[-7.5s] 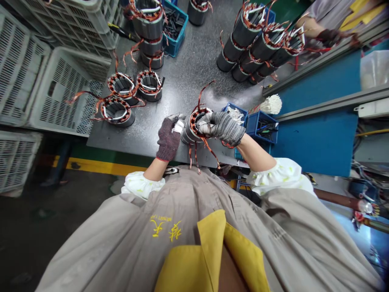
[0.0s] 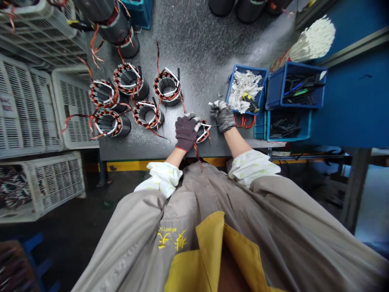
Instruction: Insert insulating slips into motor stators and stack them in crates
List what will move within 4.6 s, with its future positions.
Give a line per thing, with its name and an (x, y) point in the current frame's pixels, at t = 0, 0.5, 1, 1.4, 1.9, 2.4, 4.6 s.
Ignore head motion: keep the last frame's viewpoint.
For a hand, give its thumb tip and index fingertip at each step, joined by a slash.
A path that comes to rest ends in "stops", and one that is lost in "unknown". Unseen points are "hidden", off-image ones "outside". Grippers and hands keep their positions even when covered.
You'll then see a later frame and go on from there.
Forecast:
copper-wound motor stator: (200, 130) (190, 128) (167, 109) (152, 89) stops
copper-wound motor stator: hidden hidden outside outside outside outside (208, 119)
copper-wound motor stator: (221, 6) (221, 6) (221, 6) (221, 6) outside (211, 23) hidden
left hand: (196, 126)/(198, 121) (193, 129)/(192, 121) (172, 121)/(171, 114) (174, 88)/(174, 76) (239, 16)/(238, 16) (214, 52)/(211, 54) (202, 119)/(196, 118)
right hand: (223, 87)/(218, 103) (204, 90)/(198, 100) (201, 112)/(199, 108) (206, 125)/(199, 118) (203, 126)/(197, 120) (205, 124)/(198, 119) (203, 127)/(207, 114)

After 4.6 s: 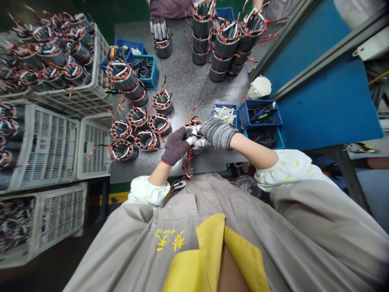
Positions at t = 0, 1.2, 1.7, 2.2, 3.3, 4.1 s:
copper-wound motor stator: (194, 135) (191, 137) (196, 135) (202, 131) stops
left hand: (194, 138)/(190, 138) (190, 134)/(183, 125) (186, 128)/(184, 121) (215, 125)/(210, 127) (196, 127)/(195, 122) (195, 130)/(191, 127)
right hand: (195, 144)/(197, 135) (190, 129)/(193, 127) unknown

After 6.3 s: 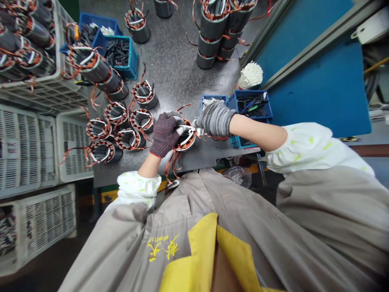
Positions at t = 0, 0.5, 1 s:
right hand: (193, 128)/(199, 126) (197, 124)/(196, 126) (194, 119)/(201, 132)

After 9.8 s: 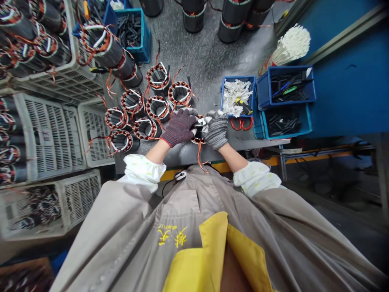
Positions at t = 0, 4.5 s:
copper-wound motor stator: (198, 129) (171, 135)
left hand: (194, 130)/(196, 123) (210, 126)/(209, 123)
right hand: (196, 124)/(200, 119) (222, 122)/(220, 130)

